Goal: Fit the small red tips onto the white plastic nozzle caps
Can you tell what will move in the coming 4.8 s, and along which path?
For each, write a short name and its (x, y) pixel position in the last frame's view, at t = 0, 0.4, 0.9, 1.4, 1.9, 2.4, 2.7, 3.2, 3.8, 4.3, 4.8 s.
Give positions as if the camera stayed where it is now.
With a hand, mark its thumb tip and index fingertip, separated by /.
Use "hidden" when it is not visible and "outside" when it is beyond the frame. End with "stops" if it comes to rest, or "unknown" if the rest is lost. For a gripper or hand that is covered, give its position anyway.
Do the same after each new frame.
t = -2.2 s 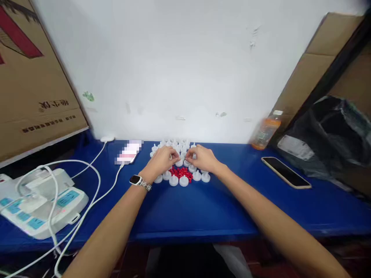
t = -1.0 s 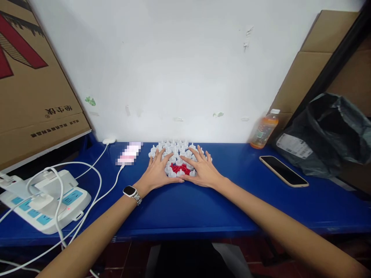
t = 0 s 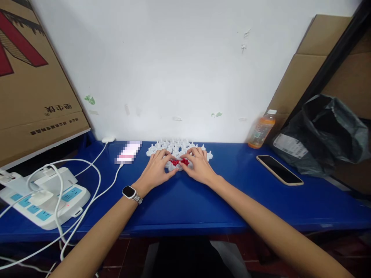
white plastic nozzle cap: hidden hidden (174, 163) (173, 164) (175, 164) (176, 167) (179, 170) (181, 171) (180, 171) (182, 150) (181, 151)
left hand: (178, 168)/(177, 161) (180, 168)/(178, 159) (178, 165)/(180, 166) (175, 164)/(174, 168) (177, 165)/(176, 169) (181, 171)/(178, 169) (184, 175)/(181, 175) (185, 175)/(184, 173) (186, 175)/(182, 176) (174, 168)/(173, 165) (174, 163)/(177, 164)
right hand: (181, 164)/(180, 159) (180, 160)/(181, 162) (189, 168)/(189, 169) (180, 181)/(181, 180) (182, 179)/(181, 176) (185, 165)/(185, 166) (185, 164)/(186, 165) (186, 164)/(189, 166) (183, 166)/(187, 168) (183, 144)/(183, 145) (182, 148)/(180, 148)

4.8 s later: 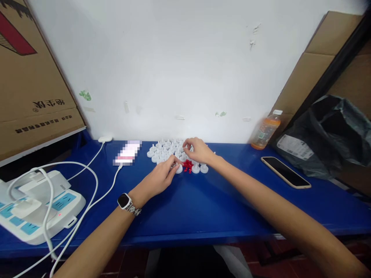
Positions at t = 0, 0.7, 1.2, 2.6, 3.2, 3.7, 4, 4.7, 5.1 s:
white plastic nozzle cap: (175, 163) (176, 170) (179, 177) (184, 178) stops
white plastic nozzle cap: hidden hidden hidden (163, 162) (163, 160) (169, 161) (170, 162) (170, 160) (172, 175)
left hand: (180, 165)/(182, 166) (184, 171)/(180, 174) (184, 179)/(182, 172) (170, 165)/(169, 159) (166, 159)/(165, 163) (174, 165)/(174, 160) (176, 166)/(177, 156) (173, 164)/(170, 143) (164, 168)/(163, 167)
right hand: (186, 149)/(184, 149) (186, 159)/(187, 162) (182, 169)/(185, 170) (168, 158)/(169, 160) (174, 172)/(175, 172) (176, 156)/(178, 157) (176, 158)/(178, 158) (174, 155)/(180, 158) (170, 171)/(170, 173)

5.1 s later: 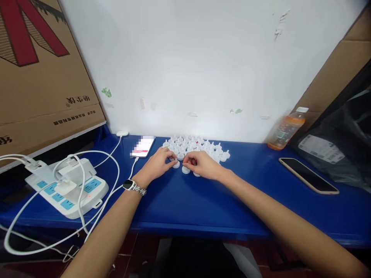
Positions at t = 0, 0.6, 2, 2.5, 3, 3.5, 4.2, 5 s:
white plastic nozzle cap: (176, 164) (184, 157) (185, 160) (180, 165) stops
white plastic nozzle cap: hidden hidden hidden hidden (173, 153) (181, 155) (183, 154) (186, 151)
left hand: (179, 162)/(177, 161) (186, 152)/(188, 155) (191, 163)/(189, 145) (172, 147)/(174, 153) (178, 153)/(178, 150) (186, 159)/(185, 153) (188, 159)/(186, 153) (190, 156)/(191, 141)
right hand: (185, 165)/(185, 167) (193, 164)/(194, 164) (185, 154)/(191, 156) (180, 160)/(180, 160) (182, 149)/(181, 151) (191, 156)/(191, 157) (191, 148)/(193, 149) (190, 145)/(195, 148)

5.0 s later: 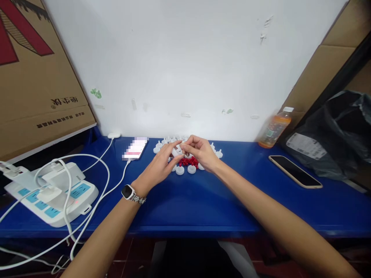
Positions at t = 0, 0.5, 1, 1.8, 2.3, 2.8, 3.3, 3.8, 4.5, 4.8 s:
white plastic nozzle cap: hidden hidden (160, 153) (169, 154) (173, 154) (179, 156) (180, 156) (181, 153) (180, 154) (186, 155)
left hand: (182, 157)/(182, 142) (162, 152)/(164, 151) (157, 151)/(162, 150) (173, 154)/(174, 156) (177, 155)/(178, 154) (183, 159)/(181, 158) (183, 160)/(182, 159) (183, 160)/(181, 159) (183, 159)/(181, 143) (190, 160)/(186, 137)
right hand: (181, 146)/(186, 149) (176, 153)/(174, 154) (164, 157)/(164, 155) (178, 157)/(181, 158) (183, 145)/(183, 145) (182, 149)/(185, 149) (183, 150)/(186, 151) (186, 150)/(187, 148) (181, 148)/(188, 155) (188, 146)/(194, 154)

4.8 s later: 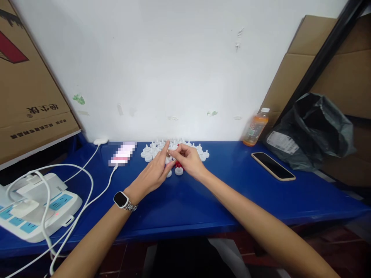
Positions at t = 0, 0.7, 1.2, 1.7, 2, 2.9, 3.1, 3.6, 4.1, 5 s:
white plastic nozzle cap: (179, 171) (194, 170) hidden hidden hidden hidden hidden hidden hidden hidden
white plastic nozzle cap: hidden hidden hidden hidden (169, 157) (175, 163) (175, 163) (177, 160) (183, 153) hidden
left hand: (174, 163)/(170, 141) (179, 167)/(178, 168) (172, 168)/(172, 169) (172, 162)/(171, 163) (175, 162)/(175, 157) (179, 167)/(179, 162) (179, 167)/(180, 161) (180, 165)/(182, 156) (175, 162)/(175, 153) (182, 167)/(183, 159)
right hand: (169, 151)/(177, 157) (191, 168)/(189, 162) (194, 159)/(194, 160) (182, 152)/(184, 152) (182, 149)/(181, 151) (186, 168)/(187, 169) (184, 156)/(186, 159) (179, 155)/(184, 161) (185, 149)/(183, 151) (184, 159)/(183, 160)

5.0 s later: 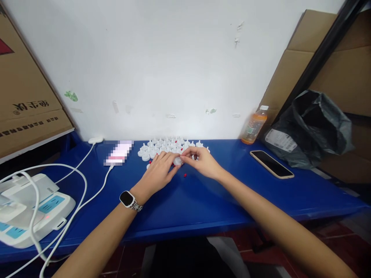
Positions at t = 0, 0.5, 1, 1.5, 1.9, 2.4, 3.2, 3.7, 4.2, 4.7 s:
white plastic nozzle cap: (178, 161) (173, 161) (174, 159) (178, 154) (188, 156) (185, 155) hidden hidden hidden hidden
white plastic nozzle cap: hidden hidden hidden hidden hidden hidden (165, 155) (170, 159) (171, 159) (174, 158)
left hand: (181, 166)/(182, 158) (176, 164)/(177, 159) (176, 164)/(179, 159) (180, 162)/(179, 146) (172, 158)/(172, 154) (170, 158)/(171, 155) (166, 157)/(168, 154) (173, 163)/(175, 158) (174, 163)/(175, 158) (176, 163)/(178, 154)
right hand: (183, 157)/(182, 158) (185, 171)/(186, 173) (177, 153)/(180, 156) (181, 149)/(185, 153) (187, 152)/(186, 154) (186, 152)/(184, 153) (172, 151)/(173, 153) (180, 162)/(182, 163) (181, 159)/(181, 160) (178, 153)/(180, 153)

